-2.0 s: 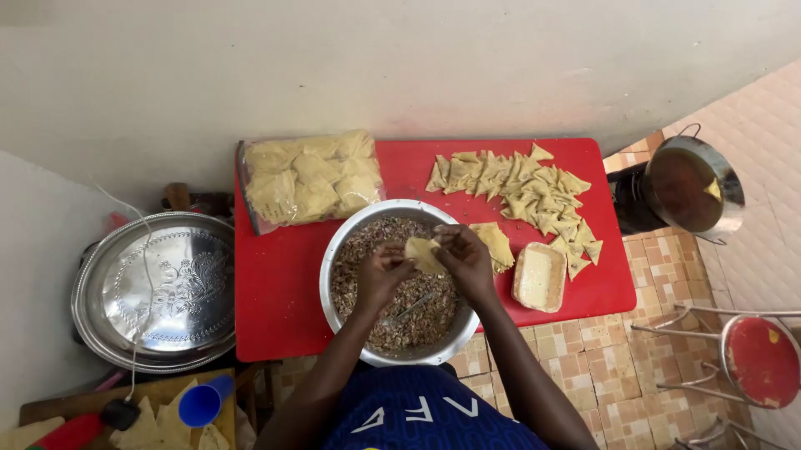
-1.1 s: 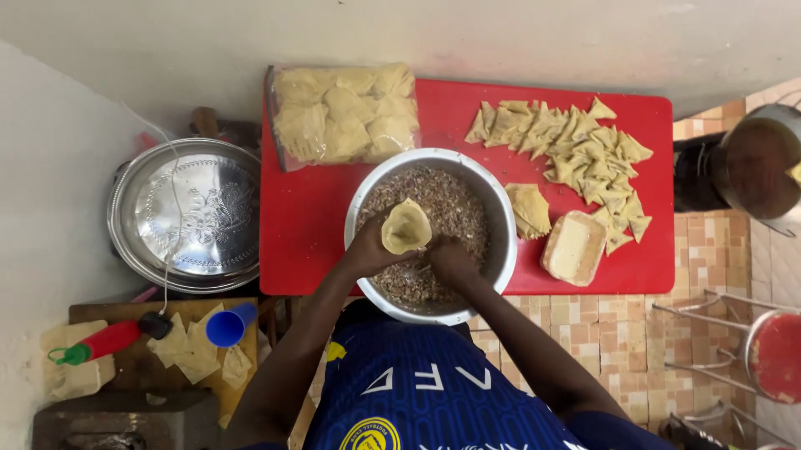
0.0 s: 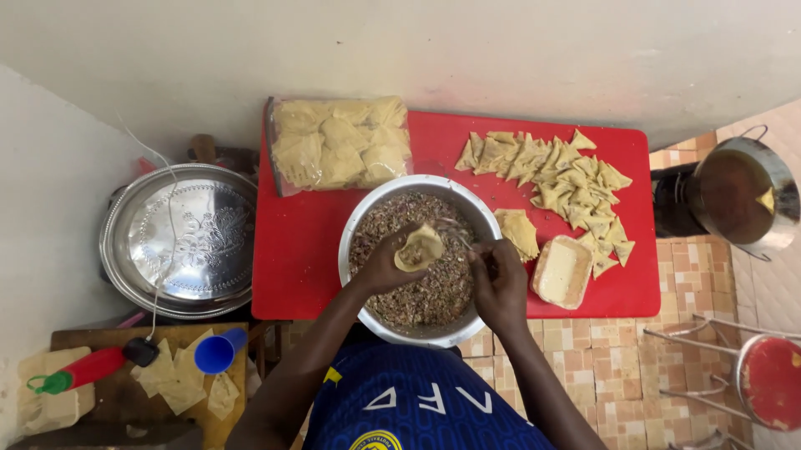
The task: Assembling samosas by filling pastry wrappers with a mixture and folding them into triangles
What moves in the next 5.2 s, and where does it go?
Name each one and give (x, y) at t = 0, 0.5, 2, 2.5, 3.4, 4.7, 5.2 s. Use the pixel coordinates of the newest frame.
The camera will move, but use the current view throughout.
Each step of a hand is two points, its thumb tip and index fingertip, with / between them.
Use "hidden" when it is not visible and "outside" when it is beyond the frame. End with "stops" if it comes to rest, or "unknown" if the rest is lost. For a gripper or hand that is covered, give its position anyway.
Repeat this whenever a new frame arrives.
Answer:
samosa pastry wrapper: (418, 249) (421, 262) (494, 257) (492, 251) (530, 268) (551, 239) (476, 140)
metal spoon: (466, 247) (425, 304) stops
left hand: (428, 274)/(422, 227) (423, 288)/(425, 252) (488, 222)/(507, 223) (494, 251)/(492, 243) (523, 284)/(528, 251) (548, 247)/(538, 239) (486, 155)/(471, 144)
right hand: (471, 253)/(474, 249) (430, 255)/(444, 240) (497, 263)/(506, 244) (542, 302)/(553, 290) (565, 279)/(581, 264) (537, 257)/(570, 238) (523, 244)/(524, 226)

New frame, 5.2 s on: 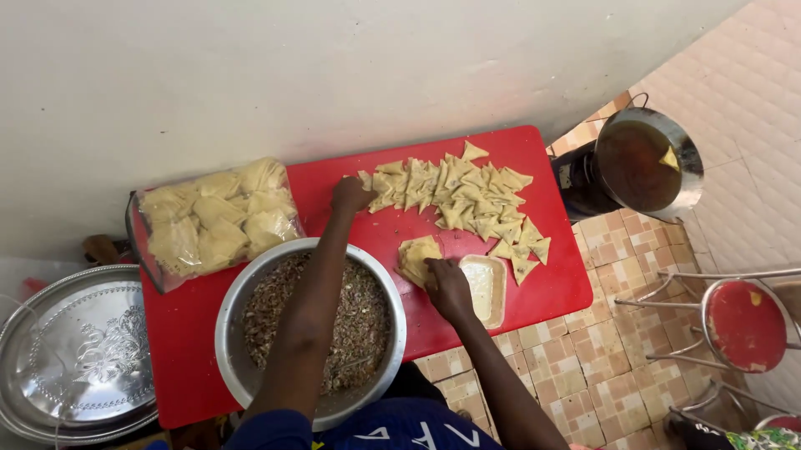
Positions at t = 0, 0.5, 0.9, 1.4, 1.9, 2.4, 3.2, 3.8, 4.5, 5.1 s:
samosa pastry wrapper: (363, 183) (348, 191) stops
samosa pastry wrapper: (418, 256) (414, 269) (377, 277) (321, 297) (289, 305) (245, 312) (263, 332) (230, 338) (273, 338) (261, 338)
metal spoon: (358, 357) (358, 357) (358, 357) (358, 357) (358, 357) (358, 357) (358, 357) (350, 347) (319, 313) (330, 375)
left hand: (378, 195)/(363, 185) (393, 278)/(398, 262) (379, 298)/(373, 258) (317, 307)/(314, 293) (293, 307)/(283, 309) (256, 310)/(235, 308) (282, 366)/(272, 316) (247, 366)/(238, 319) (286, 367)/(283, 323) (271, 366)/(268, 315)
right hand: (427, 281)/(423, 262) (445, 239)/(442, 229) (393, 280)/(400, 260) (324, 311)/(328, 288) (289, 305)/(287, 295) (255, 323)/(245, 307) (303, 323)/(304, 324) (341, 367)/(341, 362) (313, 344)/(306, 336) (335, 379)/(336, 372)

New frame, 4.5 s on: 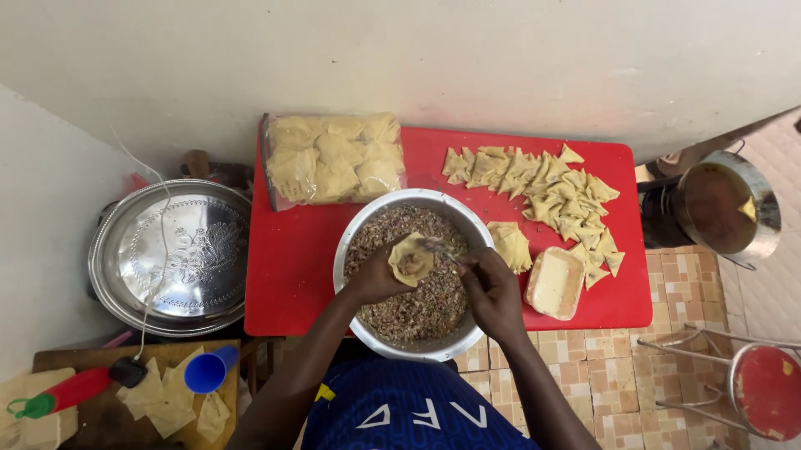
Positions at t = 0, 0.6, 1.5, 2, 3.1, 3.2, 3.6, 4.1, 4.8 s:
samosa pastry wrapper: (411, 259) (398, 257) (405, 265) (413, 254) (439, 265) (460, 263) (490, 267) (507, 261) (509, 274)
metal spoon: (442, 251) (405, 321) (428, 299) (414, 305) stops
left hand: (416, 287)/(422, 248) (402, 283)/(406, 239) (408, 291)/(411, 248) (427, 285)/(424, 258) (465, 300)/(474, 276) (471, 255)/(482, 251) (495, 268)/(491, 259) (509, 263)/(508, 250) (505, 287)/(507, 261)
right hand: (460, 268)/(456, 260) (422, 321)/(419, 317) (439, 305)/(433, 305) (449, 257)/(457, 236) (454, 280)/(454, 261) (470, 270)/(479, 243) (547, 300)/(558, 285) (533, 301)/(541, 297) (514, 302)/(535, 276)

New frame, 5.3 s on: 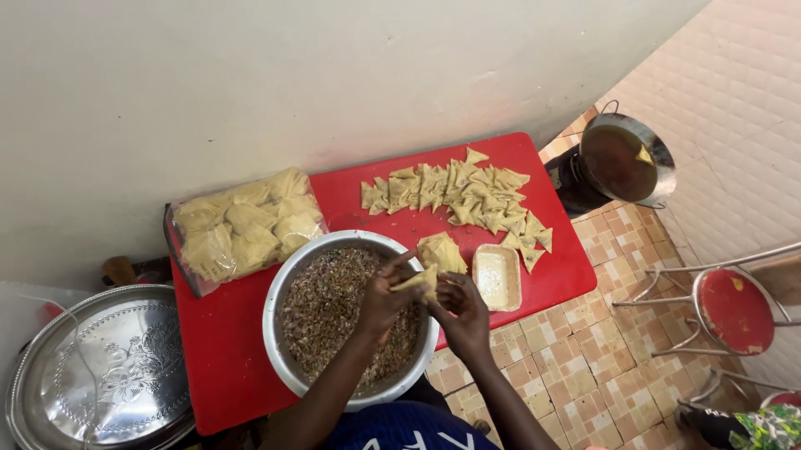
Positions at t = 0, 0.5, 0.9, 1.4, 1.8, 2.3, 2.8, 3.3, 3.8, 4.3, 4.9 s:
samosa pastry wrapper: (421, 283) (393, 172) (373, 162) stops
samosa pastry wrapper: hidden hidden (438, 241) (439, 238) (406, 250) (367, 274) (370, 283) (386, 262) (377, 271) (385, 280) (361, 274)
left hand: (426, 288)/(413, 252) (405, 173)/(392, 162) (415, 195)/(403, 184) (435, 266)/(436, 258) (411, 273)/(413, 265) (363, 293)/(353, 265) (375, 286)/(372, 264) (393, 278)/(383, 256) (390, 293)/(380, 254) (393, 288)/(391, 262) (372, 309)/(366, 268)
right hand: (425, 302)/(445, 274) (490, 293)/(494, 274) (437, 273)/(429, 261) (450, 235)/(457, 216) (435, 253)/(434, 238) (380, 260)/(382, 249) (372, 271)/(368, 255) (381, 242)/(386, 223) (375, 257)/(381, 235) (385, 249)/(388, 232) (375, 243)/(382, 226)

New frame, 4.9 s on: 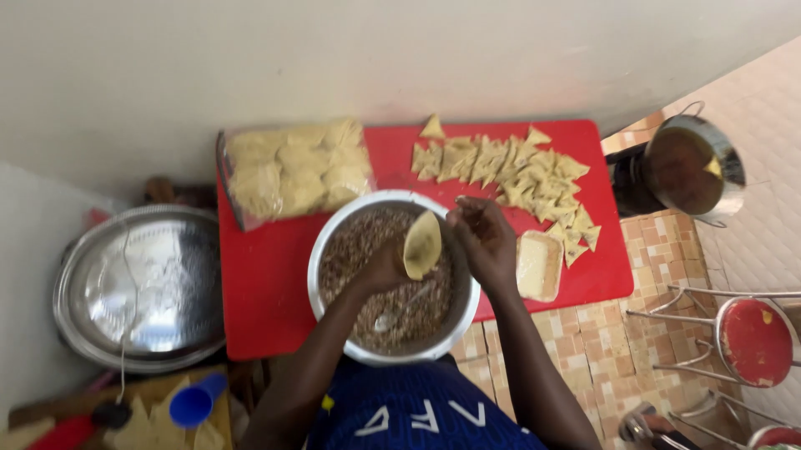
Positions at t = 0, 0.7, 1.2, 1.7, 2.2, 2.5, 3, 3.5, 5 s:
samosa pastry wrapper: (422, 245) (334, 248) (308, 249) (310, 248) (308, 249) (305, 247) (306, 248) (307, 257) (346, 264)
metal spoon: (397, 311) (391, 317) (387, 320) (395, 286) (392, 261) (369, 299) (365, 298) (382, 320) (405, 299)
left hand: (430, 283)/(427, 239) (358, 279)/(348, 244) (338, 264)/(319, 246) (339, 264)/(320, 247) (340, 264)/(323, 250) (338, 261)/(320, 247) (339, 264)/(320, 251) (341, 270)/(322, 257) (363, 290)/(355, 255)
right hand: (452, 218)/(461, 201) (414, 310)/(412, 300) (397, 313)/(398, 320) (420, 295)/(415, 292) (409, 262)/(408, 257) (389, 307)/(384, 302) (380, 307)/(372, 297) (392, 325)/(392, 327) (431, 310)/(424, 304)

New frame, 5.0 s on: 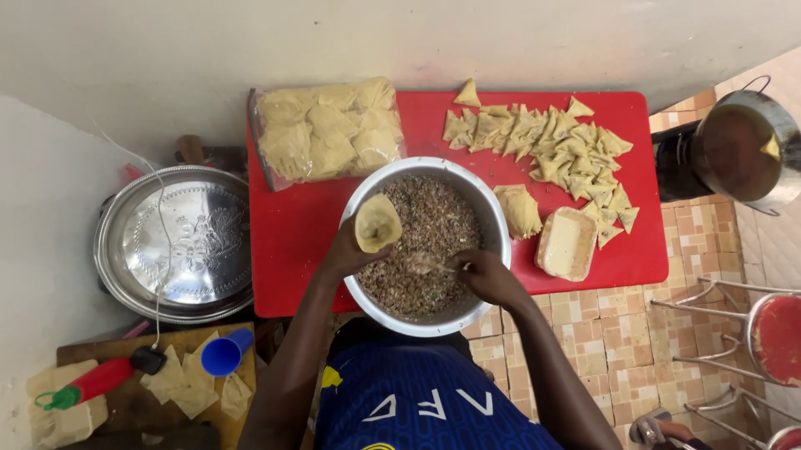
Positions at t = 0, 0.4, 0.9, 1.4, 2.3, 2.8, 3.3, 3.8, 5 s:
samosa pastry wrapper: (377, 224) (412, 232) (391, 231) (406, 225) (427, 233) (435, 216) (459, 217) (493, 223) (499, 196)
metal spoon: (433, 265) (461, 210) (430, 293) (482, 219) hidden hidden hidden hidden hidden
left hand: (392, 251)/(386, 216) (419, 263)/(425, 220) (403, 259)/(400, 213) (418, 251)/(412, 208) (440, 257)/(446, 224) (456, 247)/(451, 224) (463, 241)/(465, 227) (517, 251)/(505, 237) (505, 200)/(503, 184)
right hand: (459, 277)/(452, 270) (481, 235)/(477, 241) (442, 298)/(435, 294) (503, 241)/(505, 237) (440, 219)/(444, 206) (465, 265)/(462, 249) (470, 247)/(466, 247) (505, 237)/(511, 228) (539, 258)/(559, 261)

